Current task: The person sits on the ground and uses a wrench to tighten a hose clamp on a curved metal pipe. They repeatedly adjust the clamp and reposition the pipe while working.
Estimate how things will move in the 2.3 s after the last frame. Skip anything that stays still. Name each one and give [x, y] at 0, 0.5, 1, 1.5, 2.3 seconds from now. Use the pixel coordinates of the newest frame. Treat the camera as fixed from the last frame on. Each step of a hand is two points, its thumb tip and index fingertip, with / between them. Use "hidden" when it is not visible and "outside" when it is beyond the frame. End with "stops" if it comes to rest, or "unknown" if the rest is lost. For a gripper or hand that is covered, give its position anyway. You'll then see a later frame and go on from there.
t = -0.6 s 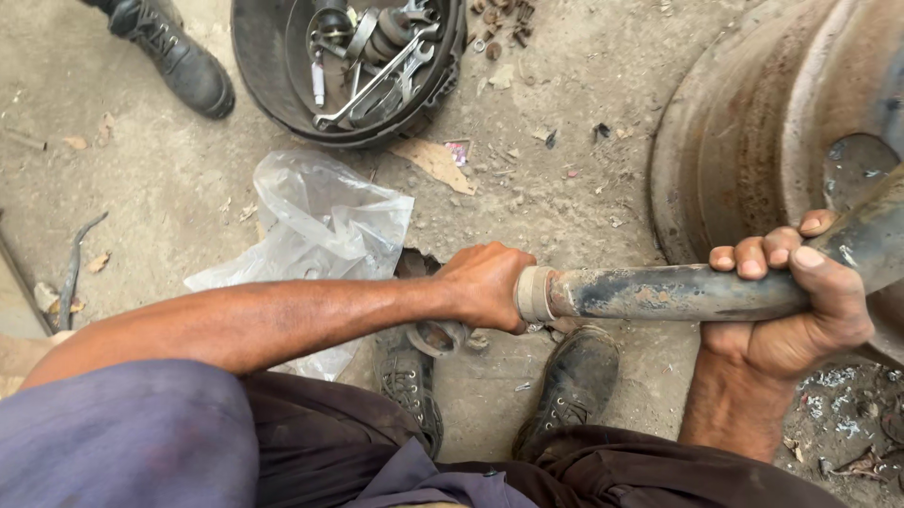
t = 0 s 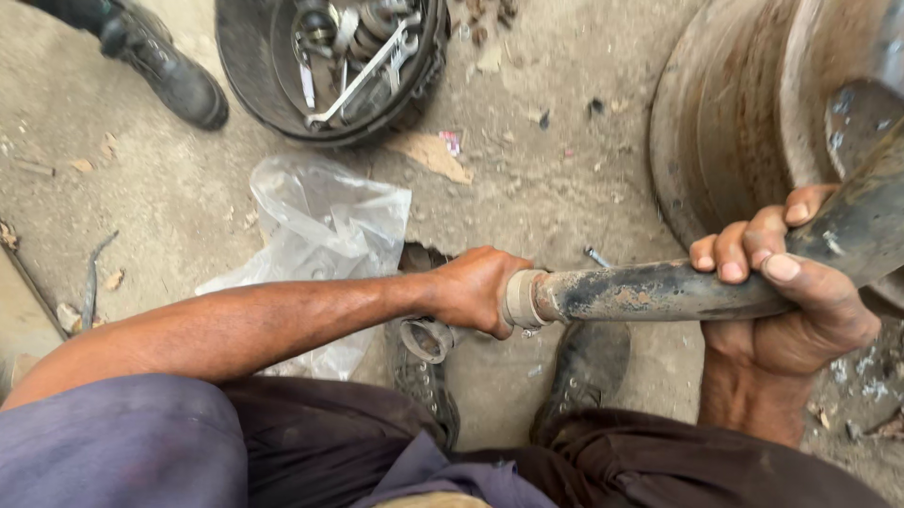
curved metal pipe with clamp and ring end: [657, 294] [668, 313] [661, 305] [679, 299] [675, 282]
left hand: [504, 336]/[529, 299] [515, 362]/[539, 332] [518, 363]/[536, 319] [524, 347]/[550, 303] [526, 350]/[551, 292]
right hand: [783, 268]/[795, 238] [840, 294]/[837, 260] [813, 263]/[807, 236] [859, 281]/[852, 254] [842, 244]/[839, 219]

